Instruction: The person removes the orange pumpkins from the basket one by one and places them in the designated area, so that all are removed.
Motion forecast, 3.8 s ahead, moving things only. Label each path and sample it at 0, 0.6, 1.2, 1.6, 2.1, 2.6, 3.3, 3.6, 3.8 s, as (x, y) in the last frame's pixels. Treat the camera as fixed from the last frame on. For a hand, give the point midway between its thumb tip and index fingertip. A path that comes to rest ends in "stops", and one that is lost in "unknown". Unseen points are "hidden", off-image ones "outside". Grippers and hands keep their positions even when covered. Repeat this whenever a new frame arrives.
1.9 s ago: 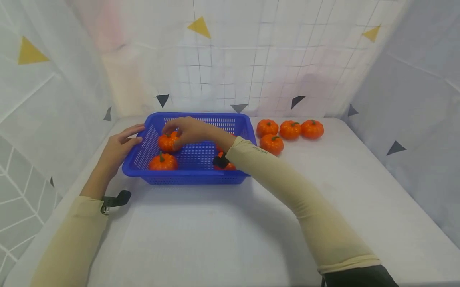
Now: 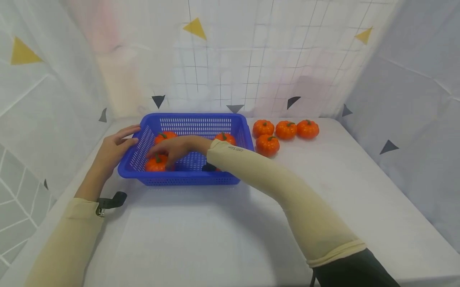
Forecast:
small orange pumpkin: (159, 164) (161, 163) (161, 157) (157, 154) (158, 148) (165, 139) (175, 125) (180, 121) hidden
right hand: (160, 165) (162, 164) (159, 157) (156, 152) (156, 146) (164, 136) (175, 122) (180, 117) unknown

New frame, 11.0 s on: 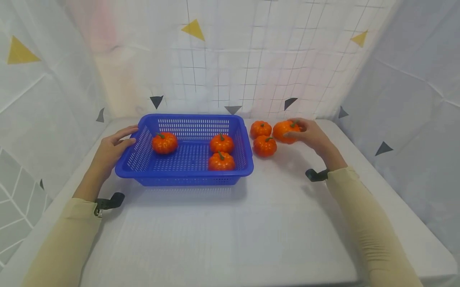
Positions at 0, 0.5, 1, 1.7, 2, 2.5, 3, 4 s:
small orange pumpkin: (286, 132) (291, 138) (291, 141) (290, 144) stops
right hand: (289, 128) (294, 133) (295, 136) (293, 140) (293, 141) (292, 141) (292, 141) (289, 120)

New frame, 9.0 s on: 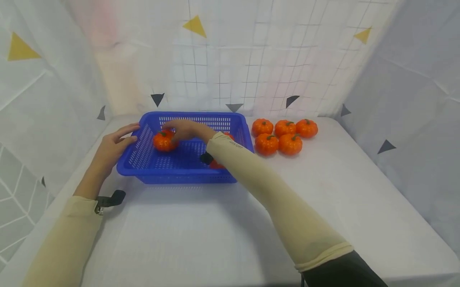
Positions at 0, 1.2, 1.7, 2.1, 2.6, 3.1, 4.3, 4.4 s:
small orange pumpkin: (165, 141) (164, 145) (165, 146) (168, 143) (171, 138) (174, 131) (199, 117) hidden
right hand: (171, 136) (166, 143) (166, 144) (169, 140) (172, 134) (175, 128) (200, 113) unknown

